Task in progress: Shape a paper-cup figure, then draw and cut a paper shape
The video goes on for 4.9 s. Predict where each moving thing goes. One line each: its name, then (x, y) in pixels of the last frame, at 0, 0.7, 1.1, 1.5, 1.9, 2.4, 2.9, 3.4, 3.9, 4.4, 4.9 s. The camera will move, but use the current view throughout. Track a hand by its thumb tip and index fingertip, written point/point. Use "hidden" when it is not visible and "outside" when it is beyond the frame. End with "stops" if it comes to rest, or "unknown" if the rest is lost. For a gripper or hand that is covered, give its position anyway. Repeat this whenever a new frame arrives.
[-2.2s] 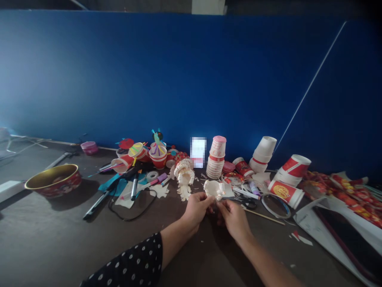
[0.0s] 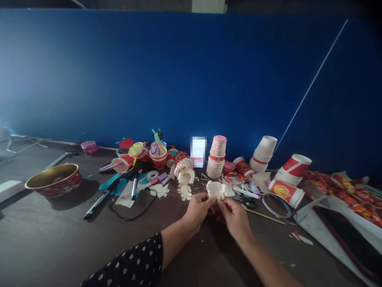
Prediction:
white cut paper-cup figure: (216, 190) (218, 190) (220, 191) (221, 192) (218, 191) (218, 190) (212, 189) (214, 191) (210, 189) (210, 189) (206, 185)
left hand: (217, 197)/(214, 205) (218, 198)/(215, 207) (220, 201)/(218, 207) (221, 201)/(219, 209) (220, 199)/(217, 207) (220, 198)/(219, 204) (217, 196)/(215, 202) (217, 200)/(215, 201) (214, 199)/(213, 199) (213, 198)/(213, 198) (210, 193)/(209, 194)

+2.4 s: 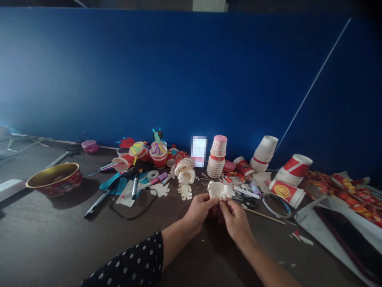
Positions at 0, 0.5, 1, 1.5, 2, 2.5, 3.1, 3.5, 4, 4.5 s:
white cut paper-cup figure: (218, 190) (213, 189) (214, 191) (210, 188) (211, 188) (207, 185) stops
left hand: (220, 197)/(219, 204) (217, 195)/(215, 201) (217, 200)/(215, 201) (214, 198)/(213, 199) (214, 197)/(213, 198) (210, 193)/(209, 194) stops

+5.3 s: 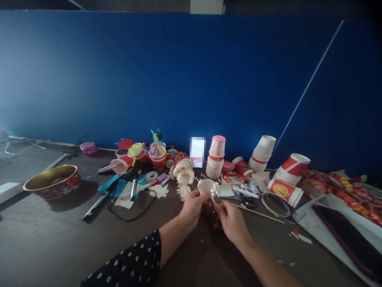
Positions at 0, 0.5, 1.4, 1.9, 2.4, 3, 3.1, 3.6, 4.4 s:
left hand: (211, 195)/(210, 198) (212, 195)/(209, 200) (218, 197)/(214, 201) (213, 192)/(210, 200) (214, 193)/(210, 200) (217, 195)/(213, 202) stops

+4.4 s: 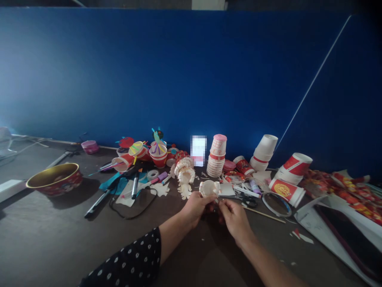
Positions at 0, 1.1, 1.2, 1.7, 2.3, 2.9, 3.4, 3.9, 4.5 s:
left hand: (218, 195)/(215, 201) (214, 197)/(214, 203) (214, 196)/(213, 202) (214, 195)/(212, 198) (210, 191)/(207, 194) stops

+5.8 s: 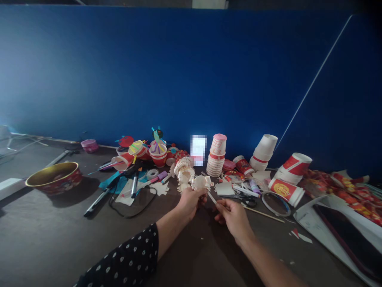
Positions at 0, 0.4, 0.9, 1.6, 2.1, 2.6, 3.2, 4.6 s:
white cut paper-cup figure: (201, 183) (202, 183) (203, 184) (204, 185) (206, 185) (207, 186) (208, 185) (213, 187)
left hand: (208, 189)/(206, 192) (208, 189)/(207, 192) (210, 190)/(207, 194) (210, 191)/(208, 194) (211, 191)/(210, 195) (215, 195)/(213, 198) (220, 197)/(215, 202) (222, 202)/(222, 204)
right hand: (215, 202)/(215, 205) (215, 202)/(216, 209) (217, 201)/(218, 210) (216, 200)/(219, 210) (216, 200)/(221, 211) (218, 200)/(222, 211) stops

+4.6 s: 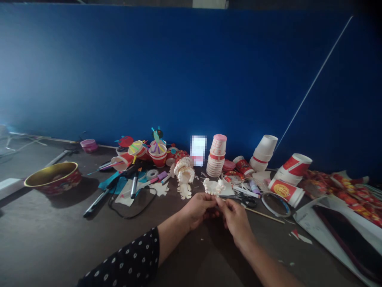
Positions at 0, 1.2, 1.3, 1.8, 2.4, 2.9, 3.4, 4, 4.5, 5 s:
white cut paper-cup figure: (213, 187) (221, 189) (223, 189) (224, 191) (225, 193) (225, 194) (225, 193) (221, 192) (218, 191) (217, 191)
left hand: (222, 203)/(222, 204) (225, 201)/(222, 208) (224, 200)/(222, 209) (221, 200)/(216, 211) (220, 199)/(216, 209) (220, 196)/(216, 207) (220, 195)/(214, 207) (217, 192)/(218, 201) (219, 195)/(216, 203) (218, 195)/(219, 201)
right hand: (219, 198)/(223, 214) (223, 196)/(222, 208) (223, 197)/(223, 207) (224, 197)/(225, 211) (222, 200)/(220, 206) (220, 201)/(219, 207) (218, 203)/(217, 201) (219, 202)/(217, 210) (217, 203)/(217, 210) (219, 202)/(216, 205)

